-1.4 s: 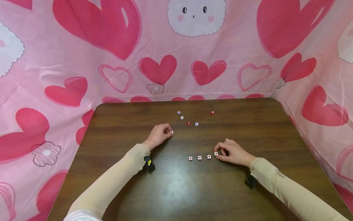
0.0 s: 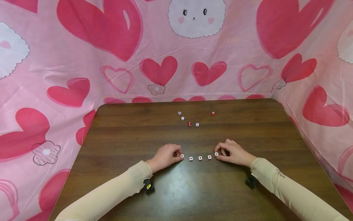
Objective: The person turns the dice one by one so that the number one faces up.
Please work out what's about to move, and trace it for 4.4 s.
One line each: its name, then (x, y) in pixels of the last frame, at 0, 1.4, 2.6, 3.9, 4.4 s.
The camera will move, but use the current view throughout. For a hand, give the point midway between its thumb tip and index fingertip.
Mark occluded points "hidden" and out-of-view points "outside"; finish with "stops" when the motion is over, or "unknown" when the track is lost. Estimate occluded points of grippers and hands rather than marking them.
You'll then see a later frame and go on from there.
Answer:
red die: (213, 114) hidden (213, 115) (212, 118) (213, 123)
right hand: (217, 157) (205, 122) (213, 114) (214, 120) (214, 125)

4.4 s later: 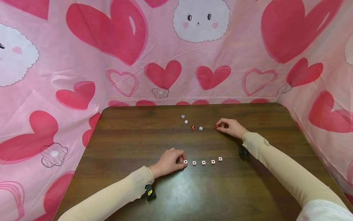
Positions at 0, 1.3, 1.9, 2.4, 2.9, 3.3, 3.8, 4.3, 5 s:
red die: (217, 127) (222, 146) (226, 154) (227, 158) stops
red die: (193, 128) (193, 128) (193, 128) (193, 128) (193, 128) (193, 128) (193, 128) (193, 127) (189, 134)
left hand: (186, 165) (186, 166) (186, 166) (186, 166) (184, 155) (180, 139) (184, 129) (192, 129) (190, 133)
right hand: (218, 129) (224, 149) (227, 158) stops

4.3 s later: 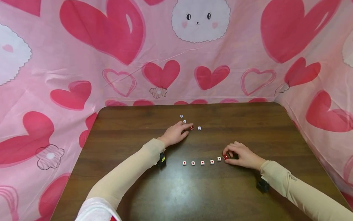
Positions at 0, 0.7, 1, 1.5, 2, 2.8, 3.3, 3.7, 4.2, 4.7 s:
red die: (191, 128) (187, 135) (188, 137) (187, 136) (186, 135) (182, 142) (180, 148) (178, 154) (178, 159) (178, 160)
left hand: (191, 129) (189, 133) (189, 136) (189, 138) (188, 137) (183, 144) (181, 150) (179, 156) (179, 162) (179, 163)

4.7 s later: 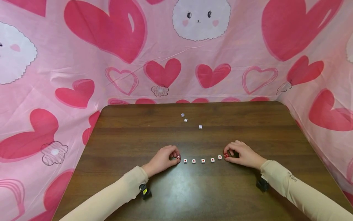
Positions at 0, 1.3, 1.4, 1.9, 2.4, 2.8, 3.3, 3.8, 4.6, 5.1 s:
white die: (200, 126) (200, 126) (200, 126) (200, 127) (201, 127) (202, 127) (204, 127) (208, 131) (222, 142) (227, 149)
right hand: (227, 158) (214, 132) (212, 130) (202, 126) (201, 128) (202, 129) (203, 129) (208, 134) (222, 145) (228, 152)

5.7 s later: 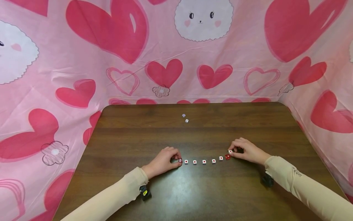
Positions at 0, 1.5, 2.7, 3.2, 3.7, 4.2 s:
left hand: (180, 164) (181, 165) (185, 136) (189, 124) (189, 125) (188, 127)

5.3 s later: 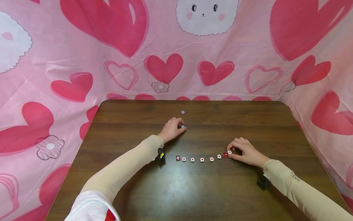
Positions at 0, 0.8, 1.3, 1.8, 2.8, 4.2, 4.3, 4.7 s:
white die: (183, 126) (181, 128) (181, 128) (181, 127) (180, 128) (175, 138) (175, 139) (173, 145)
left hand: (185, 127) (183, 130) (183, 130) (183, 129) (182, 130) (176, 140) (175, 142) (173, 148)

